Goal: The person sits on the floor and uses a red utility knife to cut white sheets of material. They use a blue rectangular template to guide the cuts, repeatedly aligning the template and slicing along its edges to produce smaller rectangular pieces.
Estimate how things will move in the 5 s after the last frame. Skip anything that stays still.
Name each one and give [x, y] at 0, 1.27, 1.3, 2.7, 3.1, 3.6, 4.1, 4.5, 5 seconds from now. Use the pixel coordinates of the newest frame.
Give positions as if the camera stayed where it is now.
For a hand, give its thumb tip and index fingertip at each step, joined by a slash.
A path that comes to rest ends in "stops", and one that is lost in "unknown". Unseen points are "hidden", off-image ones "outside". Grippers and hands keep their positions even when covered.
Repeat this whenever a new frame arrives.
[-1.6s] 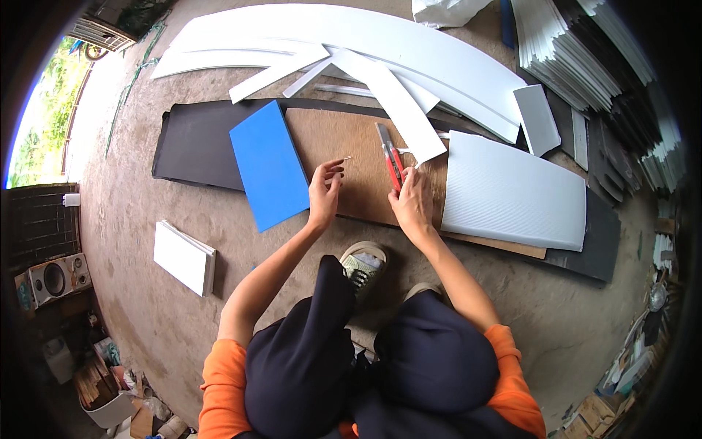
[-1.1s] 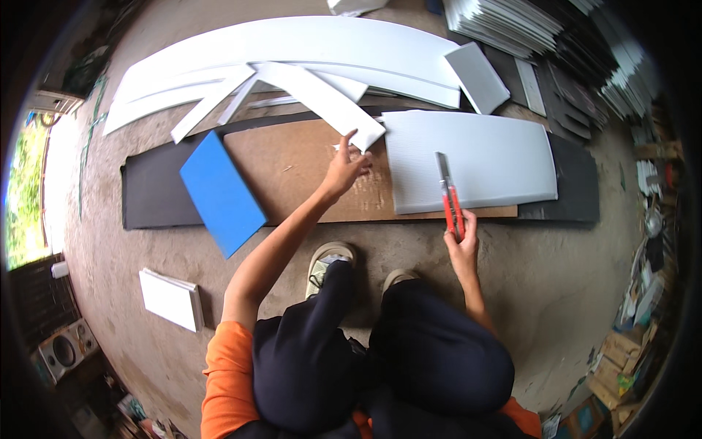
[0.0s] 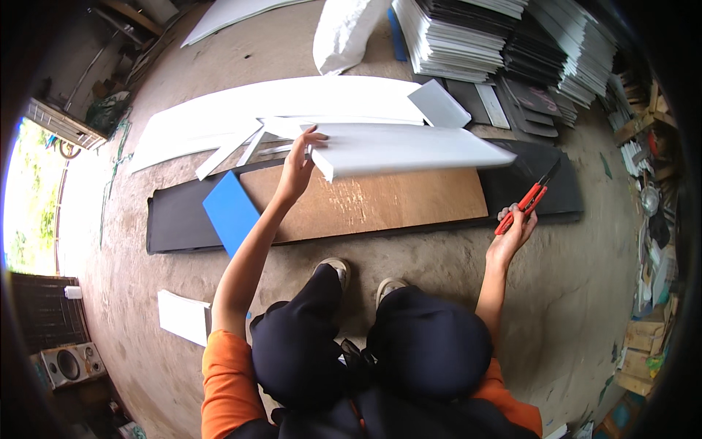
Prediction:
red utility knife: [529, 200] [398, 189] [395, 191] [401, 172] stops
blue rectangular template: [231, 212] [231, 212] [231, 212] [240, 196] [317, 193] [319, 197] [322, 200] [324, 199] [329, 198]
wide white rectangular sheet: [408, 149] [383, 192] [382, 191] [377, 166] stops
left hand: [319, 157]/[322, 147] [295, 214]/[286, 203] [297, 212]/[287, 201] [271, 224]/[270, 223] [254, 219]/[251, 213] [284, 213]/[280, 205] [288, 220]/[283, 207] [288, 224]/[281, 204] [300, 221]/[281, 203]
right hand: [516, 206]/[525, 202] [400, 186]/[397, 205] [398, 187]/[396, 206] [294, 205]/[302, 190] [386, 180]/[392, 170] [388, 182]/[394, 171] [393, 185]/[401, 173] [394, 191]/[401, 176] [389, 196]/[391, 176]

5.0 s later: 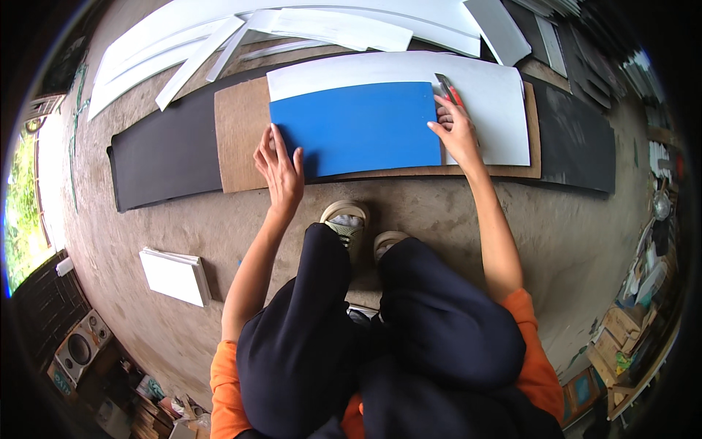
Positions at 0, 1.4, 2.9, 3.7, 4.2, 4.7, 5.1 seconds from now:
red utility knife: [454, 97] [454, 97] [432, 103] [437, 166] [435, 183] [453, 178] [446, 110]
wide white rectangular sheet: [404, 76] [404, 76] [404, 76] [404, 76] [404, 76] [442, 94] [490, 76]
left hand: [304, 150]/[276, 127] [305, 137]/[260, 120] [419, 133]/[416, 96] [419, 128]/[420, 94] [421, 130]/[422, 95] [408, 162]/[417, 103] [387, 120]/[368, 80]
right hand: [429, 124]/[435, 97] [434, 132]/[445, 93] [428, 112]/[436, 110] [433, 176]/[441, 175] [431, 190]/[439, 188] [450, 186]/[456, 183] [440, 113]/[444, 118]

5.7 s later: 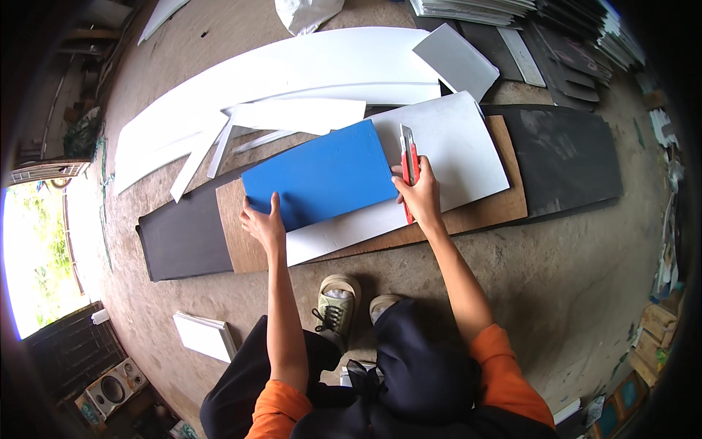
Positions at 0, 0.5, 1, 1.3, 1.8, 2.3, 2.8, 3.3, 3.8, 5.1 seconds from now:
red utility knife: [409, 170] [405, 165] [404, 166] [404, 164] [407, 174] [419, 192] [391, 165] [386, 162] [395, 182] [385, 159]
blue rectangular template: [320, 175] [322, 169] [322, 170] [325, 173] [319, 179] [325, 201] stops
wide white rectangular sheet: [396, 170] [396, 170] [396, 170] [396, 170] [399, 169] [404, 192] [391, 195] stops
left hand: [277, 195]/[243, 200] [282, 191]/[246, 198] [284, 193]/[246, 197] [322, 148]/[298, 123] [364, 127]/[352, 124] [363, 148]/[355, 146] [365, 146]/[357, 148] [365, 145]/[356, 147] [367, 145]/[358, 149] [364, 140]/[356, 147]
right hand: [396, 178]/[406, 165] [394, 175]/[403, 160] [392, 174]/[401, 160] [393, 172]/[403, 159] [394, 178]/[404, 170] [411, 191]/[414, 191] [393, 179]/[403, 169] [388, 175]/[398, 163] [401, 198]/[406, 185] [391, 173]/[396, 163]

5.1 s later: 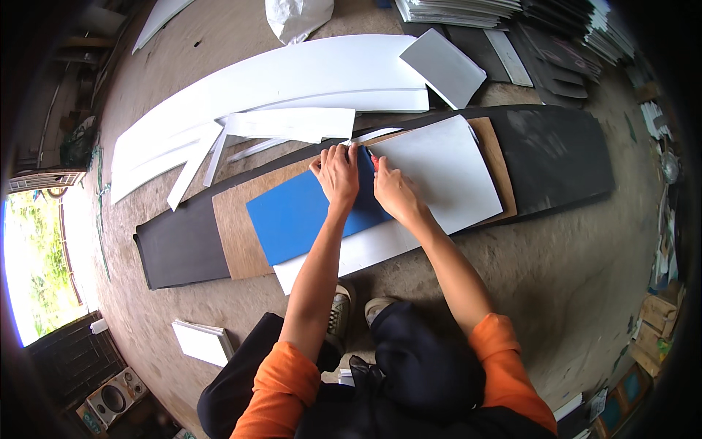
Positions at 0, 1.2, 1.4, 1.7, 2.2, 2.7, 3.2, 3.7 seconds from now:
red utility knife: [375, 164] [405, 229] [396, 217] [407, 208] [424, 193] [474, 179] [441, 199] [409, 203]
blue rectangular template: [315, 206] [285, 218] [233, 211] [212, 214] stops
wide white rectangular sheet: [386, 198] [386, 198] [386, 198] [364, 190] [367, 191] [385, 193] [349, 188] [355, 192]
left hand: [354, 146]/[346, 153] [360, 227]/[360, 195] [287, 226]/[299, 203] [285, 219]/[277, 193] [354, 163]/[334, 143] [393, 152]/[355, 126] [357, 160]/[345, 147] [361, 166]/[346, 159]
right hand: [380, 177]/[385, 168] [405, 240]/[413, 233] [398, 226]/[405, 219] [408, 223]/[418, 213] [423, 206]/[423, 183] [468, 207]/[477, 170] [446, 226]/[447, 228] [413, 231]/[427, 219]

